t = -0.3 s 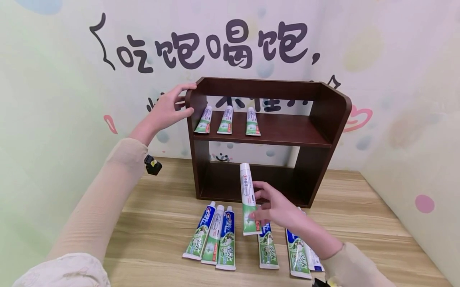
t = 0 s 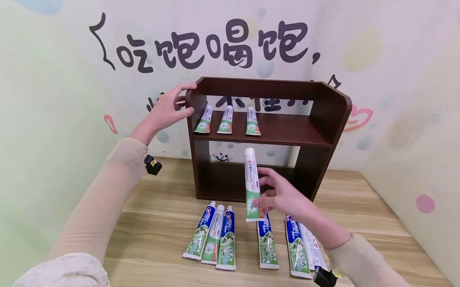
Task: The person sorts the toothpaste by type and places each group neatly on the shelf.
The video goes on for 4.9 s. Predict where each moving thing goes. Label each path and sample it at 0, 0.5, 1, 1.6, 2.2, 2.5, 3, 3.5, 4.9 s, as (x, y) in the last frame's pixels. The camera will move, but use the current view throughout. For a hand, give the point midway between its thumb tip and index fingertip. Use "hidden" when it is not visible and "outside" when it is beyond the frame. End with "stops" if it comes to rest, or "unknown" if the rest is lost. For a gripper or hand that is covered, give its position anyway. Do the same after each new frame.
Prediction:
white and green toothpaste tube: (253, 186) (257, 171) (264, 153) (273, 131) (278, 117) (281, 114) (284, 109) (282, 109) (281, 113)
right hand: (253, 185) (258, 168) (264, 151) (273, 131) (279, 118) (281, 114) (284, 109) (283, 109) (281, 113)

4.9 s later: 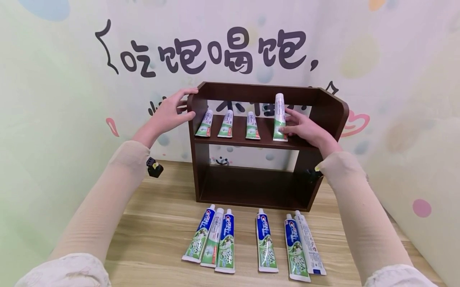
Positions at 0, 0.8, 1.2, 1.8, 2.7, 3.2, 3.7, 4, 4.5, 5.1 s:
white and green toothpaste tube: (280, 118) (279, 124) stops
right hand: (280, 118) (278, 123) (276, 126) (277, 127) (277, 127) (278, 126) (275, 114) (261, 117) (237, 143) (217, 175)

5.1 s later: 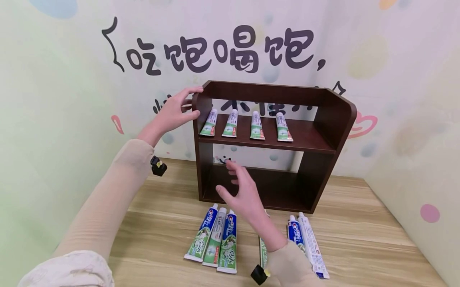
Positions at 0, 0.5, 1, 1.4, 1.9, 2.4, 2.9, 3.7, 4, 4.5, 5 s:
white and green toothpaste tube: (216, 238) (216, 238) (216, 238) (216, 238) (215, 238) (215, 236) (214, 234) (214, 231) (213, 231) (214, 222) (220, 212)
blue and green toothpaste tube: (229, 242) (229, 242) (229, 242) (231, 242) (237, 237) stops
right hand: (221, 174) (210, 199) (207, 217) (213, 227) (213, 229) (210, 228) (211, 228) (213, 232) (214, 232) (216, 226) (222, 219)

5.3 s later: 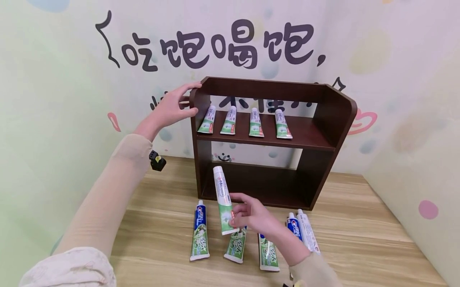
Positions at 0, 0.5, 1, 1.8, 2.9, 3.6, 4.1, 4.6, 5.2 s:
white and green toothpaste tube: (225, 201) (241, 181) (265, 156) (295, 129) (313, 130) (317, 137) (317, 138) (317, 137) (312, 133)
right hand: (228, 208) (245, 189) (268, 166) (298, 139) (317, 137) (321, 142) (319, 144) (317, 147) (314, 143)

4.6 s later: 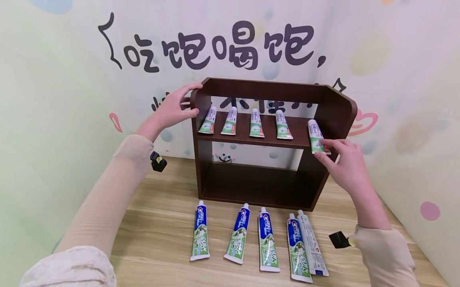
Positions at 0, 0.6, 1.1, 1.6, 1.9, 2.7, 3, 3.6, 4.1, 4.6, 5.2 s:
white and green toothpaste tube: (317, 137) (312, 133) (312, 133) (312, 132) stops
right hand: (317, 147) (315, 143) (311, 143) (310, 140) (310, 138) (312, 134) (312, 133) (310, 132) (306, 138) (311, 158) (310, 178)

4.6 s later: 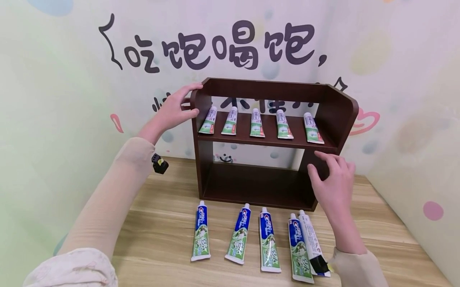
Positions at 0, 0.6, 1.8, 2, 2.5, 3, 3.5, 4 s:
right hand: (312, 158) (311, 178) (304, 207) (304, 211) (304, 222) (301, 229) (302, 230) (310, 228)

